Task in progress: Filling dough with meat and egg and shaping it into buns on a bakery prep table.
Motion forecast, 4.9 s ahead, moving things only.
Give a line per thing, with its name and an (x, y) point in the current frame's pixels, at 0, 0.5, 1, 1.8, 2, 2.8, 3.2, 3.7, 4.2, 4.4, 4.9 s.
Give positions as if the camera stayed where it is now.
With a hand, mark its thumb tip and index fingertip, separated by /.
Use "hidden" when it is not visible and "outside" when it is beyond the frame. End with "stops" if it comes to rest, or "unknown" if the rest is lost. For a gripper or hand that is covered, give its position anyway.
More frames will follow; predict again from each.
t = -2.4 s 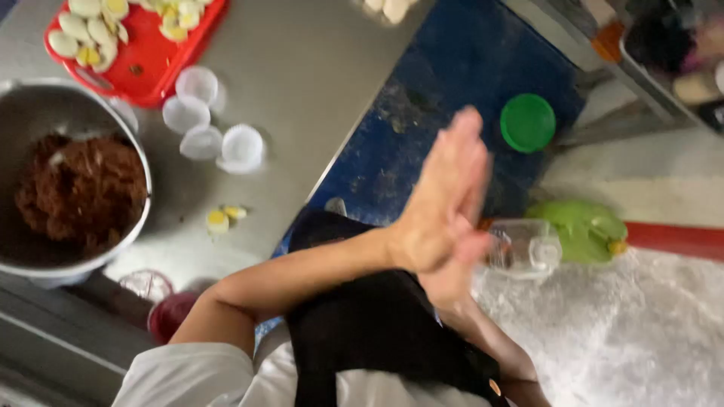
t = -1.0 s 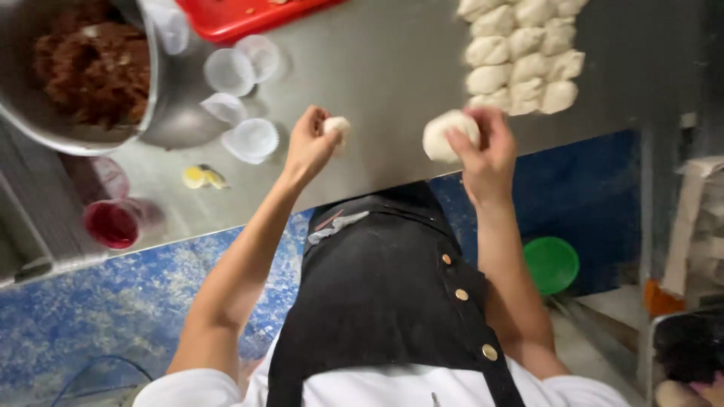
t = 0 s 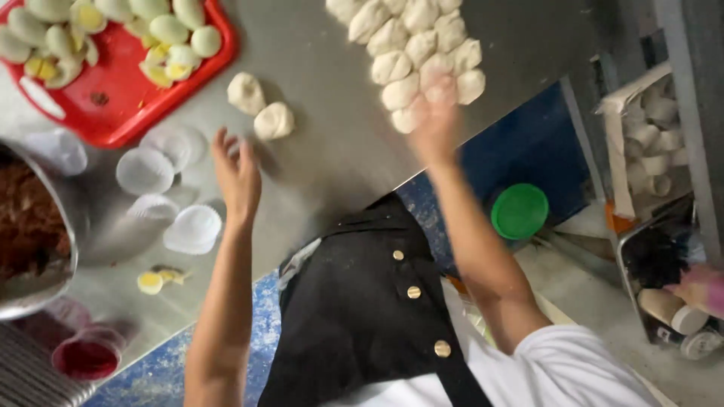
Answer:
pair of dough pieces: (468, 71) (493, 91) (378, 154) (337, 165) stops
pair of dough pieces: (438, 79) (438, 79) (438, 79) (514, 100) (459, 127) (273, 138) stops
pair of dough pieces: (402, 105) (402, 105) (402, 105) (402, 105) (402, 105) (435, 117) (403, 172) (310, 173) (307, 185) stops
pair of dough pieces: hidden hidden hidden hidden hidden (466, 66) (466, 66) (466, 66) (472, 74) (469, 73) (392, 86)
left hand: (248, 143)/(226, 127) (374, 185)/(372, 165) (484, 323)/(497, 301) (465, 294)/(473, 275) (416, 254)/(420, 241) (359, 253)/(358, 238) (341, 251)/(340, 239) (326, 245)/(324, 229) (352, 229)/(348, 218) (359, 230)/(354, 219) (343, 229)/(338, 218)
right hand: (403, 94)/(418, 70) (495, 79)/(510, 69) (383, 145)/(386, 129) (513, 84)/(541, 67) (475, 109)/(499, 76) (430, 109)/(466, 86) (414, 158)/(431, 138) (327, 180)/(328, 143) (470, 70)/(505, 61) (467, 65)/(492, 48) (409, 90)/(407, 47)

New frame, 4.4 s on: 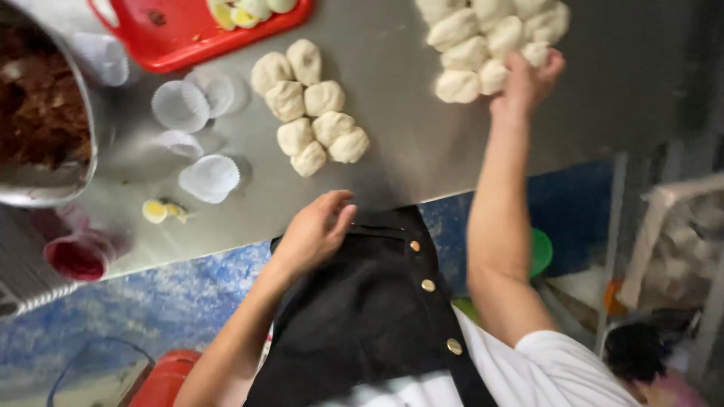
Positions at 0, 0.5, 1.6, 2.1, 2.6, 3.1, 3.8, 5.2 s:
pair of dough pieces: (512, 66) (430, 58) (357, 41) stops
pair of dough pieces: (526, 28) (526, 28) (559, 20) (471, 106) (407, 98) stops
pair of dough pieces: (460, 71) (460, 71) (460, 71) (460, 71) (446, 71) (453, 105) (402, 154) (402, 154)
left hand: (349, 206)/(346, 192) (332, 200)/(330, 187) (340, 196)/(332, 179) (333, 206)/(328, 191) (308, 218)/(302, 199) (314, 213)/(309, 195) (387, 310)/(396, 283) outside/(13, 162)
right hand: (512, 56)/(545, 43) (444, 68)/(457, 15) (551, 16)/(603, 11) (481, 136)/(497, 89) (421, 88)/(443, 58) (459, 101)/(478, 85) (432, 145)/(467, 134) outside

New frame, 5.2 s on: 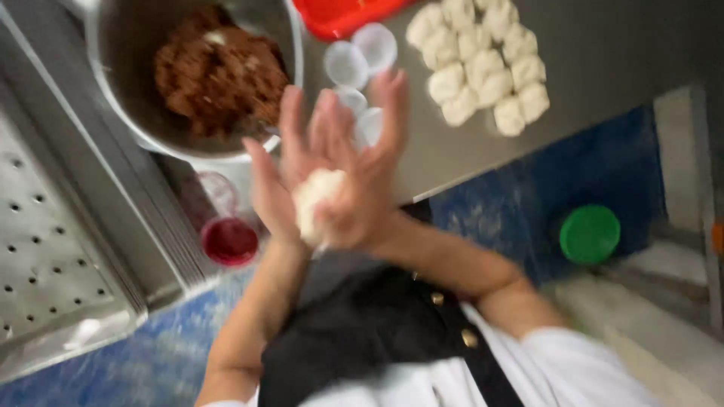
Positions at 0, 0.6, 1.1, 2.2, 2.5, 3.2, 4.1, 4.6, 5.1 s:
dough piece for a bun: (319, 206) (216, 220) (198, 265) (266, 186) (242, 189) (186, 154) (199, 155) stops
metal spoon: (265, 127) (265, 127) (265, 127) (264, 140) (257, 131) (208, 139) (229, 124) (241, 117) (240, 120)
left hand: (236, 155)/(296, 101) (162, 149)/(227, 90) (202, 286)/(228, 244) (257, 179)/(271, 184) (214, 178)/(246, 173) (176, 149)/(183, 132) (195, 151)/(192, 134) (177, 149)/(191, 132) (179, 154)/(189, 138)
right hand: (323, 207)/(347, 107) (165, 223)/(191, 109) (203, 254)/(198, 243) (261, 136)/(258, 136) (261, 145)/(247, 136) (237, 173)/(210, 149) (252, 156)/(233, 131) (260, 139)/(252, 123) (258, 138)/(246, 126)

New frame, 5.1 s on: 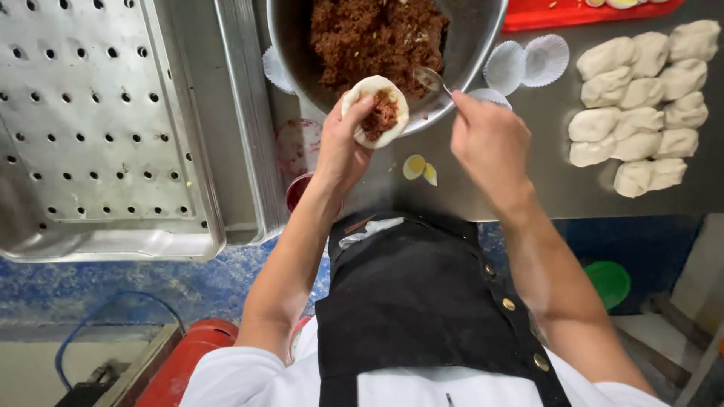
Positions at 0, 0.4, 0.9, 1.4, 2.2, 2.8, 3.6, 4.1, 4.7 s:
dough piece for a bun: (376, 111) (370, 125) (384, 157) (393, 160) (407, 171) (387, 154) (409, 161) (419, 186) (415, 181)
boiled egg slice: (414, 166) (414, 166) (414, 166) (429, 161) (405, 180) (383, 165) (415, 173) (418, 187) (416, 188)
boiled egg wedge: (430, 173) (430, 173) (430, 173) (430, 173) (432, 166) (433, 162) (395, 161) (408, 180) (411, 174)
left hand: (366, 99)/(374, 85) (353, 116)/(369, 99) (378, 146)/(388, 136) (392, 150)/(397, 144) (415, 172)/(416, 153) (388, 162)/(394, 134) (412, 167)/(413, 134) (426, 188)/(433, 158) (407, 171)/(431, 154)
right hand: (458, 113)/(448, 96) (481, 81)/(498, 77) (422, 158)/(432, 141) (427, 156)/(428, 147) (423, 188)/(420, 167) (443, 158)/(440, 147) (439, 174)/(447, 169) (441, 193)/(453, 156) (442, 185)/(445, 148)

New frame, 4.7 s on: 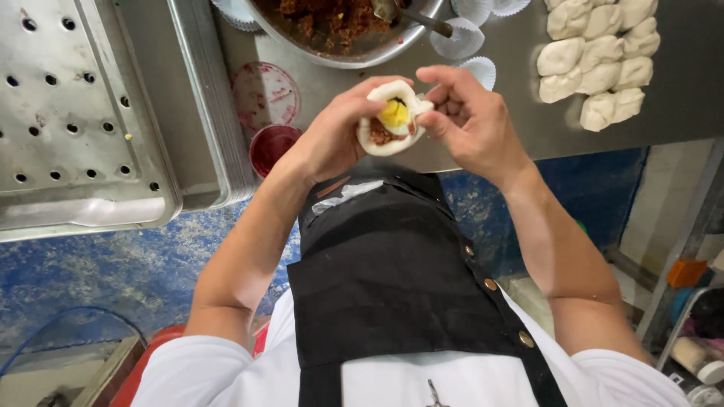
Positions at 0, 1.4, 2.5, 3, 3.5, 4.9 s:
dough piece for a bun: (391, 118) outside (381, 70) (391, 86) (392, 77) (359, 69)
metal spoon: (412, 17) outside outside stops
boiled egg slice: (396, 116) outside (379, 70) (387, 85) (400, 78) hidden
boiled egg wedge: (387, 111) outside hidden hidden hidden hidden
left hand: (383, 106)/(407, 87) outside (397, 90)/(404, 39) (401, 96)/(409, 58) (391, 92)/(388, 6) (310, 87)/(356, 13)
right hand: (422, 119)/(422, 76) (417, 16)/(403, 5) (403, 65)/(405, 40) (409, 92)/(418, 70) (415, 88)/(419, 67) (391, 76)/(389, 46)

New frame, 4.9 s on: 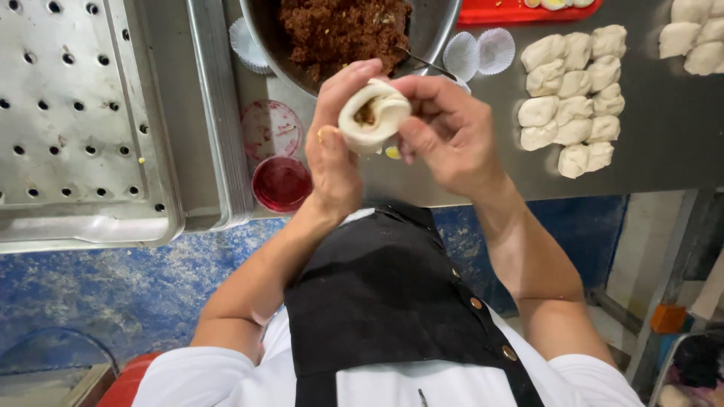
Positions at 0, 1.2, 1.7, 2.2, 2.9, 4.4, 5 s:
dough piece for a bun: (373, 115) (389, 91) (393, 102) (446, 82) (464, 117) (507, 165) (507, 165)
dough piece for a bun: hidden hidden hidden hidden hidden (458, 155) (391, 149)
white paper liner: (456, 129) (456, 129) (456, 129) (456, 129) (466, 124) (507, 168) (507, 168)
left hand: (334, 129)/(374, 72) (328, 68)/(378, 64) (351, 82)/(393, 73) (403, 68)/(443, 53) (458, 112)/(445, 102) (439, 70)/(498, 61) (352, 68)/(389, 12)
right hand: (399, 121)/(398, 97) (415, 103)/(425, 81) (418, 113)/(422, 101) (488, 120)/(506, 72) (464, 131)/(467, 108) (574, 146)/(590, 83) (416, 138)/(431, 86)

